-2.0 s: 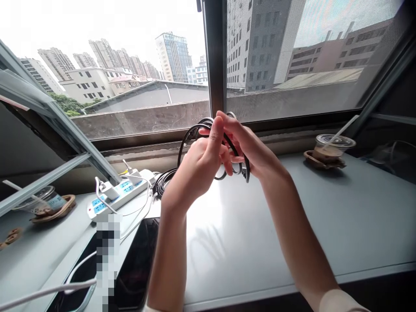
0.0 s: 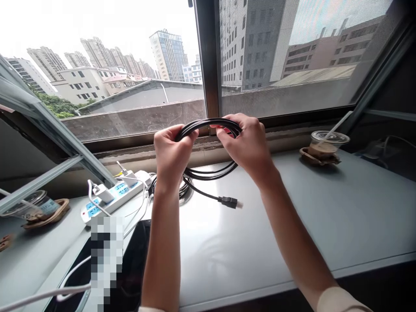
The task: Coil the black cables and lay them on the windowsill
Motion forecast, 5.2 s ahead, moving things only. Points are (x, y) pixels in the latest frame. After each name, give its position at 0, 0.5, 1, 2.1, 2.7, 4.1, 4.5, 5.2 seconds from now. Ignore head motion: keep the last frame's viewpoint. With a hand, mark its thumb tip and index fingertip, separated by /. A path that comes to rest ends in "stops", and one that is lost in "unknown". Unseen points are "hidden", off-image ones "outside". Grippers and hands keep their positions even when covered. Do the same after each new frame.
black coiled cable: (209, 149) (207, 145) (207, 143) (215, 165) (226, 130) (228, 176) stops
left hand: (198, 133)/(194, 146) (197, 131)/(185, 153) (209, 127)/(188, 136) (216, 124)/(201, 153) (202, 108)/(205, 135) (222, 177)/(216, 174) (220, 173)/(213, 170) (225, 177)/(220, 167)
right hand: (220, 130)/(212, 126) (222, 132)/(227, 147) (215, 128)/(212, 150) (213, 126)/(219, 143) (262, 81)/(245, 92) (225, 162)/(226, 161) (225, 167)/(226, 162) (226, 161)/(226, 161)

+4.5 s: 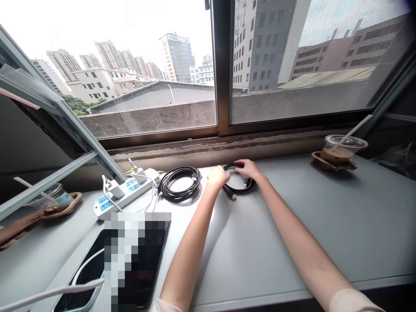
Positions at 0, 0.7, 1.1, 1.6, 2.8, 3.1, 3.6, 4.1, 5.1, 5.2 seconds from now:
left hand: (229, 173)/(221, 170) (233, 178)/(229, 167) (234, 178)/(229, 168) (233, 178)/(228, 168) (200, 167)/(193, 167) (201, 170)/(189, 166) (259, 190)/(240, 166) (250, 192)/(233, 165) (232, 167)/(219, 159) (217, 156)/(207, 153)
right hand: (233, 168)/(234, 163) (234, 162)/(234, 162) (244, 157)/(243, 157) (263, 154)/(263, 155) (269, 155)/(268, 164) (268, 154)/(268, 164) (245, 157)/(247, 162) (235, 182)/(241, 185) (244, 182)/(254, 182) (245, 179)/(255, 180)

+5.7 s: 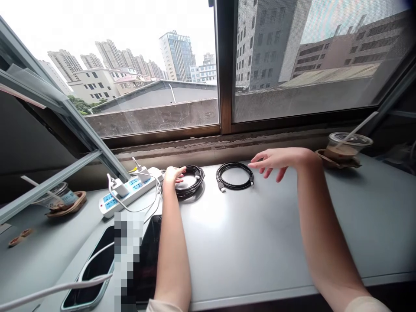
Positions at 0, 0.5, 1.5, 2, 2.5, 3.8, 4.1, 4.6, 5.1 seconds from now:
black coiled cable: (184, 180) (184, 180) (162, 164) (187, 150) (226, 151) (229, 136) (233, 149) (221, 148) (224, 166)
left hand: (186, 167)/(185, 171) (194, 165)/(191, 167) (160, 148)/(156, 142) (189, 135)/(180, 114) (225, 118)/(222, 99) (162, 119)/(152, 107) (157, 111)/(158, 106) (168, 103)/(168, 91) (203, 112)/(202, 101)
right hand: (246, 167)/(251, 167) (248, 165)/(253, 166) (243, 165)/(248, 167) (220, 151)/(223, 161) (219, 130)/(210, 146) (296, 114)/(322, 123) (273, 139)/(265, 129) (275, 103)/(276, 131) (232, 143)/(228, 151)

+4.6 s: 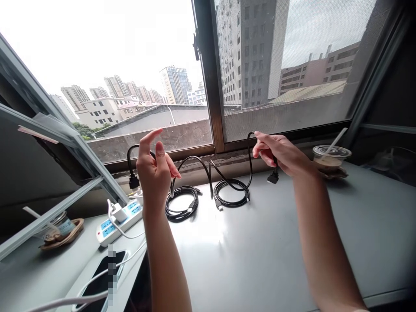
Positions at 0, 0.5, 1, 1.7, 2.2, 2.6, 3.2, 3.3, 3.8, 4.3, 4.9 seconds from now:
black coiled cable: (209, 173) (216, 187) (214, 171) (215, 164) (225, 169) (230, 172) (234, 159) (235, 163) (232, 153) (240, 156) (229, 149)
left hand: (164, 141)/(165, 131) (193, 146)/(193, 134) (178, 140)/(177, 122) (202, 146)/(202, 128) (211, 152)/(218, 137) (225, 156)/(212, 135) (225, 163)/(217, 131) (219, 156)/(218, 134) (211, 143)/(209, 167) (229, 161)/(225, 176) (209, 146)/(205, 165)
right hand: (252, 133)/(258, 153) (223, 164)/(221, 171) (227, 156)/(223, 155) (221, 151)/(219, 140) (222, 153)/(216, 144) (228, 174)/(215, 153) (237, 160)/(217, 135) (239, 161)/(216, 145) (248, 138)/(246, 119) (242, 148)/(242, 159) (235, 144)/(235, 151)

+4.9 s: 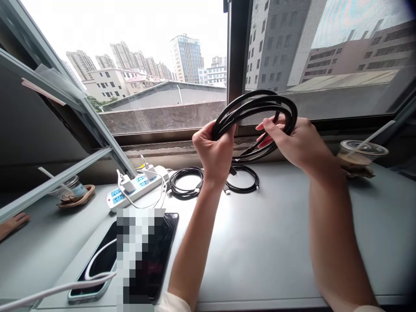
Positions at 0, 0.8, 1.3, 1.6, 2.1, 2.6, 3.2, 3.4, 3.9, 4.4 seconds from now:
black coiled cable: (255, 126) (259, 115) (249, 130) (244, 135) (250, 138) (251, 142) (247, 155) (241, 170) (243, 179) (243, 178)
left hand: (234, 118)/(228, 140) (244, 115)/(227, 142) (247, 125)/(214, 143) (232, 107)/(211, 146) (216, 104)/(204, 147) (218, 112)/(217, 140) (238, 141)/(232, 140) (227, 163)/(224, 159) (229, 166)/(225, 171) (193, 165)/(195, 168)
right hand: (263, 122)/(258, 130) (269, 112)/(260, 122) (255, 133)/(260, 154) (250, 140)/(257, 157) (253, 139)/(262, 163) (256, 127)/(252, 97) (247, 128)/(243, 126) (241, 151)/(239, 154) (242, 165)/(240, 165) (261, 134)/(257, 134)

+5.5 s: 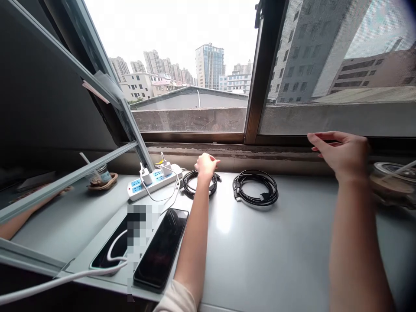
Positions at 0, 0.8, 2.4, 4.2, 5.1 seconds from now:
black coiled cable: (200, 184) (200, 181) (206, 172) (259, 149) hidden
left hand: (220, 161)/(219, 165) (228, 167)/(225, 166) (209, 154)/(205, 160) (274, 142)/(274, 128) (282, 136)/(276, 153)
right hand: (308, 135)/(311, 136) (283, 144)/(286, 147) (272, 136)/(277, 136) (287, 128)/(287, 132) (261, 183)/(275, 177)

